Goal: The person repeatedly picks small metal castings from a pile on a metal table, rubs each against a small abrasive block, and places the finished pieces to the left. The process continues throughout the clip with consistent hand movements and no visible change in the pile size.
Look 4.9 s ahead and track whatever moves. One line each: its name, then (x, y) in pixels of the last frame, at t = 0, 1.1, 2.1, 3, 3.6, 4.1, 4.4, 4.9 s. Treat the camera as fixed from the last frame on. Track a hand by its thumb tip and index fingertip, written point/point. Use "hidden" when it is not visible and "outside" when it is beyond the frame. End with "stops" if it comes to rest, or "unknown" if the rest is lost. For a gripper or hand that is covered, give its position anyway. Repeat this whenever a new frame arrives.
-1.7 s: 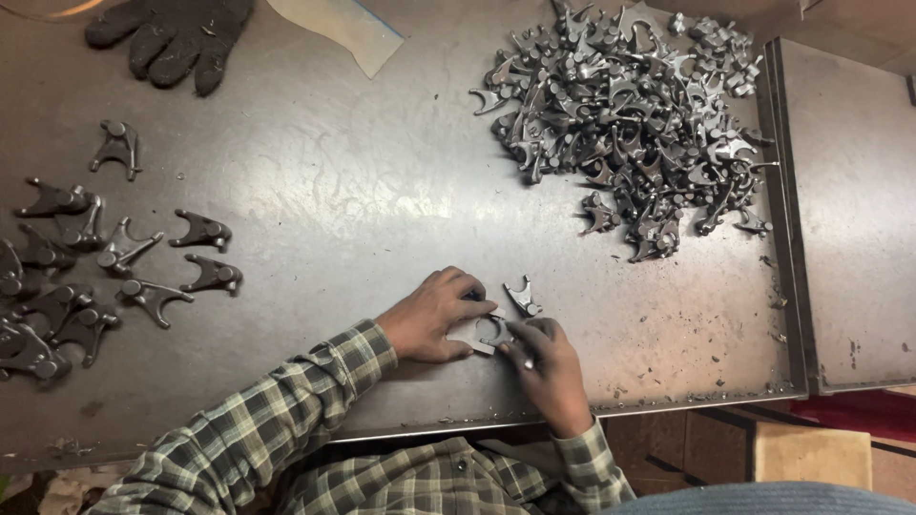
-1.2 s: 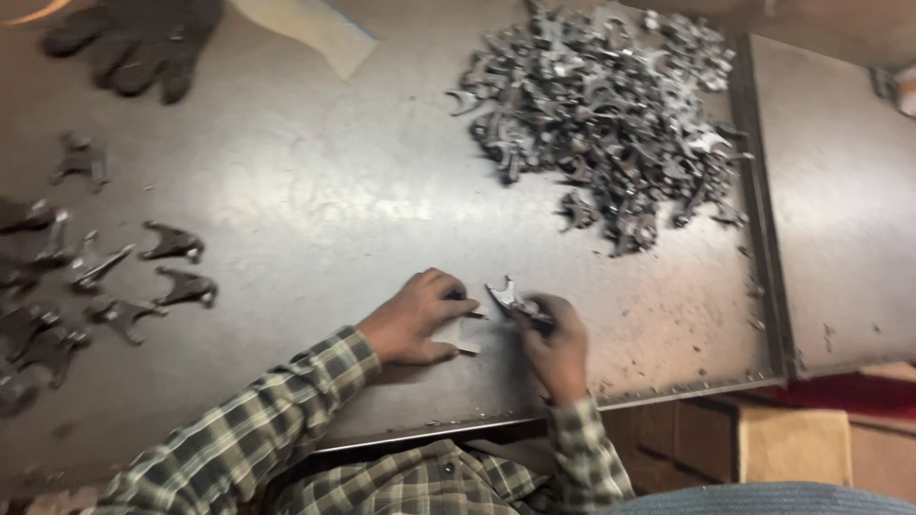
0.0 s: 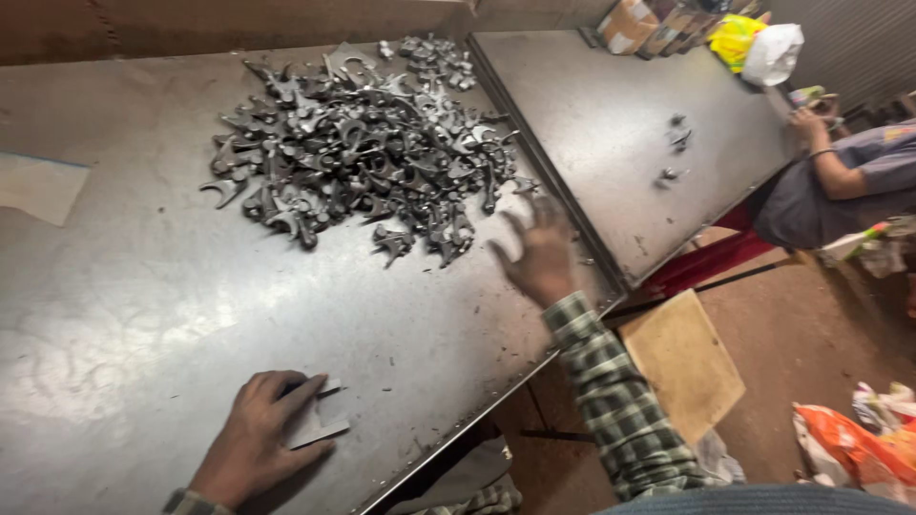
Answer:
forked metal casting: (668, 176) (720, 140) hidden hidden hidden hidden hidden hidden
forked metal casting: hidden hidden (399, 312) (375, 379) (378, 399) (603, 170) hidden hidden
forked metal casting: hidden hidden hidden (420, 334) (420, 334) (426, 339) (369, 389) (322, 409)
left hand: (328, 447)/(328, 370) (337, 430)/(337, 362) (325, 438)/(320, 374) (325, 437)/(318, 376) (321, 439)/(315, 375) stops
right hand: (492, 245)/(506, 214) (284, 305)/(270, 251) (409, 306)/(390, 273) (379, 388)/(381, 363) (390, 401)/(382, 383) (437, 352)/(441, 324) (392, 391)/(388, 367) (355, 412)/(341, 388)

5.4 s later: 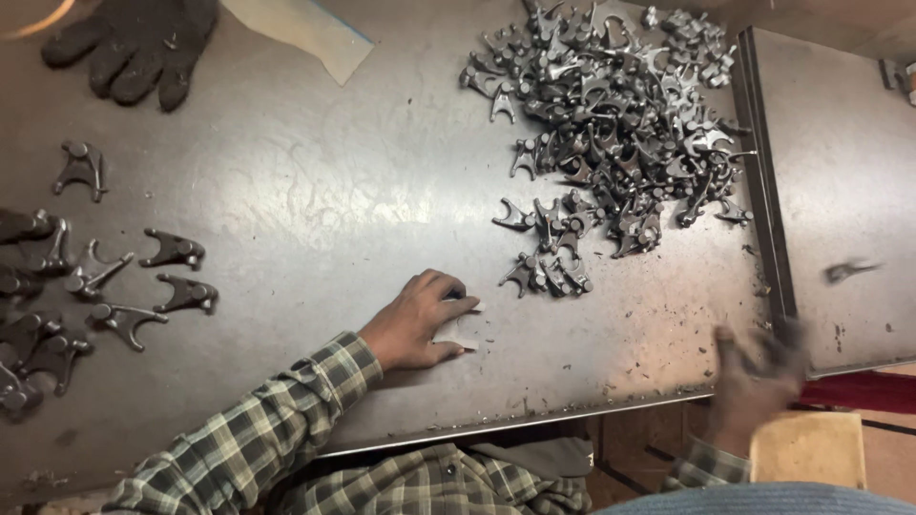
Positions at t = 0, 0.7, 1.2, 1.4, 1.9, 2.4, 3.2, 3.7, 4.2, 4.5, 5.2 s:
forked metal casting: (541, 276) (516, 334) (491, 332) (567, 354) hidden hidden hidden hidden hidden hidden hidden
forked metal casting: (560, 280) (560, 280) (560, 280) (560, 280) (548, 293) (495, 329) (851, 279) hidden hidden hidden hidden
forked metal casting: (577, 275) (577, 275) (577, 275) (577, 275) (577, 275) (577, 275) (577, 275) (570, 301) hidden hidden hidden
forked metal casting: (518, 273) (518, 273) (518, 273) (518, 273) (518, 273) (518, 273) (518, 273) (518, 273) (515, 273) (497, 320) (600, 327)
right hand: (721, 326)/(780, 316) (519, 345)/(527, 324) (502, 345)/(505, 324) (577, 364)/(577, 340) (547, 312)/(563, 288) (499, 340)/(504, 314) (734, 314)/(754, 304) (548, 300)/(561, 277) (527, 280)/(517, 256) (506, 331)/(509, 305) (597, 331)/(592, 316)

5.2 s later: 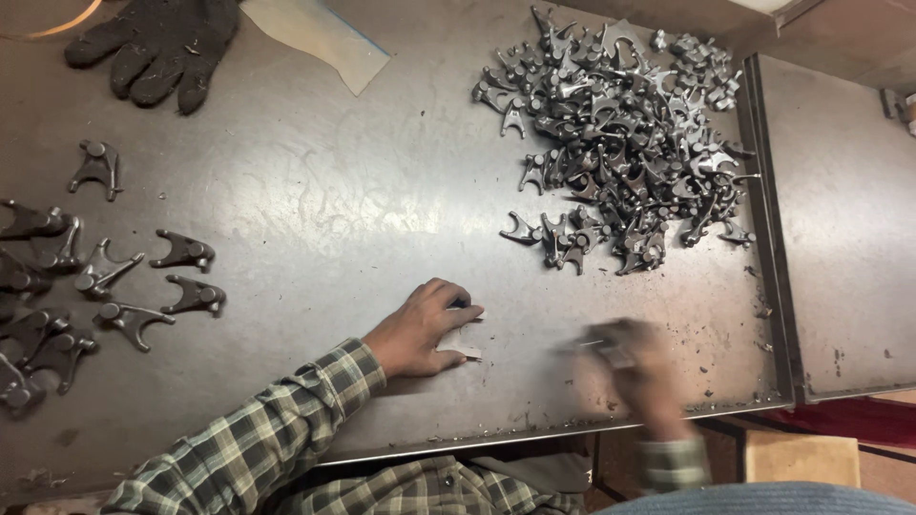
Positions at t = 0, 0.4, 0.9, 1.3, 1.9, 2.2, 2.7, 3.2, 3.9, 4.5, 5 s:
forked metal casting: (601, 346) outside hidden hidden hidden hidden hidden hidden hidden hidden hidden
forked metal casting: hidden hidden (529, 276) (510, 336) (491, 341) (488, 343) (878, 281) hidden hidden hidden hidden
forked metal casting: hidden hidden hidden hidden (547, 330) (547, 330) (547, 330) (506, 343) (535, 327) hidden hidden
forked metal casting: hidden hidden (548, 258) (537, 268) (537, 268) (537, 268) (537, 268) (537, 268) (537, 268) (512, 335) (524, 337)
right hand: (598, 350)/(594, 335) (625, 250)/(654, 220) (502, 295)/(512, 263) (519, 348)/(521, 327) (504, 353)/(501, 336) (510, 360)/(504, 347) (682, 359)/(714, 325) (513, 352)/(520, 328) (531, 320)/(533, 304) (519, 347)/(523, 321) (527, 351)/(526, 325)

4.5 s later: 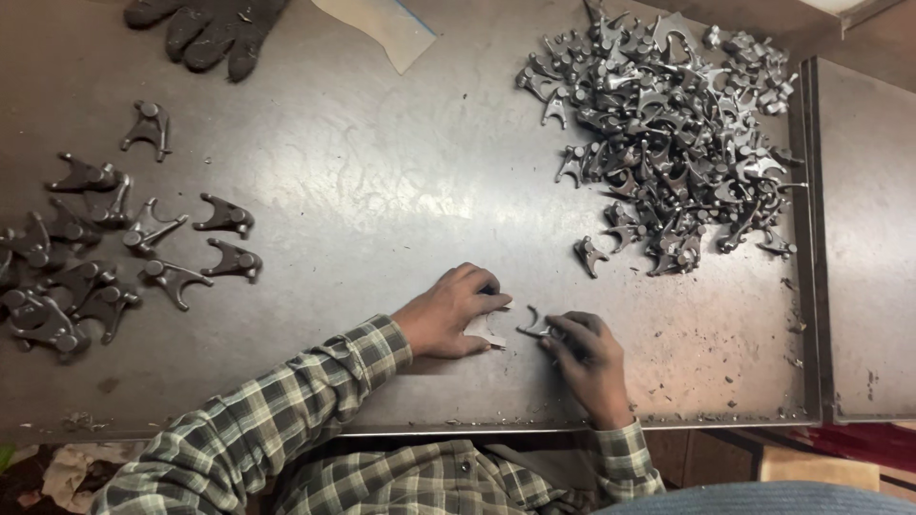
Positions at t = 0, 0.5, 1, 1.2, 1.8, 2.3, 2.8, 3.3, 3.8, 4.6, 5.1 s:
small flat notched metal block: (484, 328) (483, 326) (485, 327) (486, 327) (485, 329) (485, 328) (485, 324) (486, 324) (484, 327) (497, 328) (500, 362)
forked metal casting: (590, 255) (590, 255) (587, 254) (598, 285) (558, 333) (516, 329) (654, 294) hidden hidden hidden hidden
forked metal casting: hidden hidden hidden hidden (624, 231) (624, 231) (624, 231) (595, 293) (516, 328) (890, 343) hidden
left hand: (491, 351)/(514, 300) (486, 350)/(511, 300) (490, 352)/(516, 301) (490, 349)/(515, 300) (489, 351)/(515, 302) (488, 351)/(515, 299) (489, 349)/(511, 301) (489, 346)/(512, 297) (487, 347)/(512, 297) (502, 357)/(535, 303) (521, 396)/(542, 324)
right hand: (545, 340)/(552, 315) (554, 345)/(555, 319) (586, 260)/(575, 234) (595, 291)/(586, 263) (561, 347)/(570, 320) (533, 349)/(531, 317) (621, 274)/(627, 283) (586, 301)/(596, 278) (522, 340)/(527, 311) (856, 332)/(893, 314) (601, 385)/(635, 356)

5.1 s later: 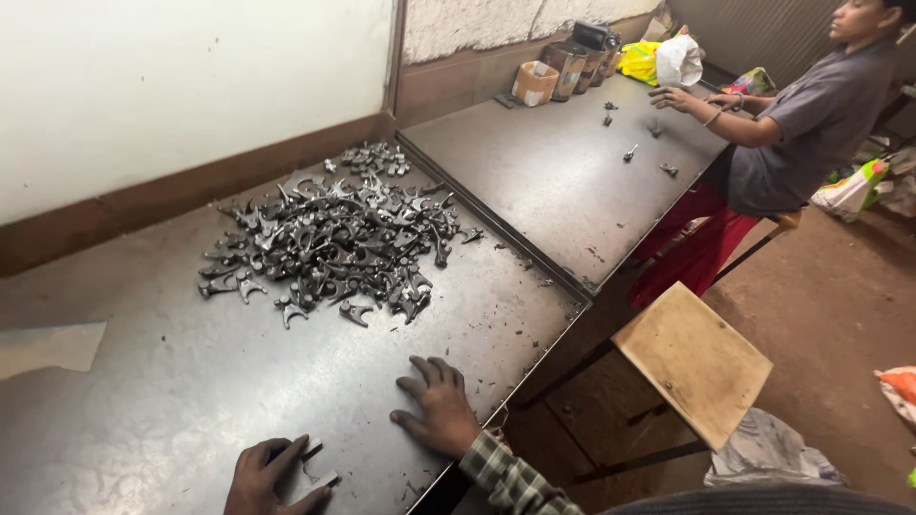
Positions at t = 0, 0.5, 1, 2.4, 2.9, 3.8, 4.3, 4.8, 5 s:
small flat notched metal block: (308, 475) (330, 498) (300, 479) stops
forked metal casting: hidden hidden hidden hidden hidden (353, 398) (364, 407) (347, 413) (339, 410)
forked metal casting: hidden hidden hidden hidden hidden (360, 410) (377, 401) stops
left hand: (345, 481)/(320, 418) (366, 510)/(338, 441) (324, 495)/(305, 438) (309, 499)/(293, 445) (306, 501)/(292, 449) (315, 504)/(296, 456) stops
right hand: (388, 416)/(396, 375) (411, 426)/(417, 384) (432, 233)/(429, 235) (279, 314)/(298, 265) (226, 303)/(236, 265) (366, 422)/(371, 397) (385, 410)/(375, 383) (364, 411)/(353, 384) (360, 423)/(337, 405)

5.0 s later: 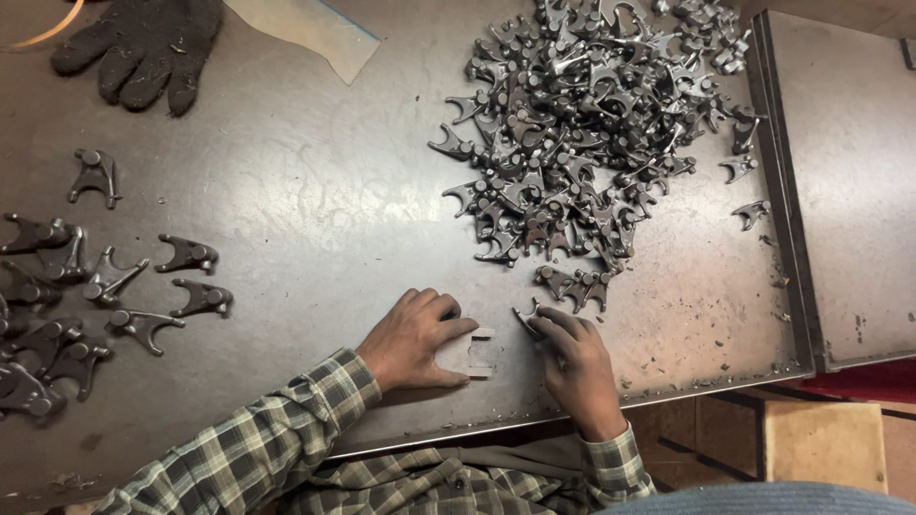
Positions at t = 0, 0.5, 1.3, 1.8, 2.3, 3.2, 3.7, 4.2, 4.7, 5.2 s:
forked metal casting: (532, 322) (511, 352) hidden hidden hidden hidden hidden hidden hidden hidden
forked metal casting: (568, 347) (567, 351) (565, 357) (520, 353) (494, 353) hidden hidden hidden hidden hidden
forked metal casting: (554, 282) (554, 282) (554, 282) (554, 282) (554, 282) (560, 310) (505, 351) (497, 355) hidden hidden
forked metal casting: (590, 289) (590, 289) (590, 289) (590, 289) (590, 289) (590, 289) (590, 289) (590, 289) (592, 298) (546, 324)
right hand: (542, 349)/(536, 317) (531, 355)/(531, 339) (565, 364)/(563, 350) (527, 365)/(532, 341) (501, 373)/(501, 339) (558, 314)/(562, 299) (513, 361)/(520, 337) (504, 374)/(505, 338) (601, 312)/(594, 282) (546, 345)/(554, 315)

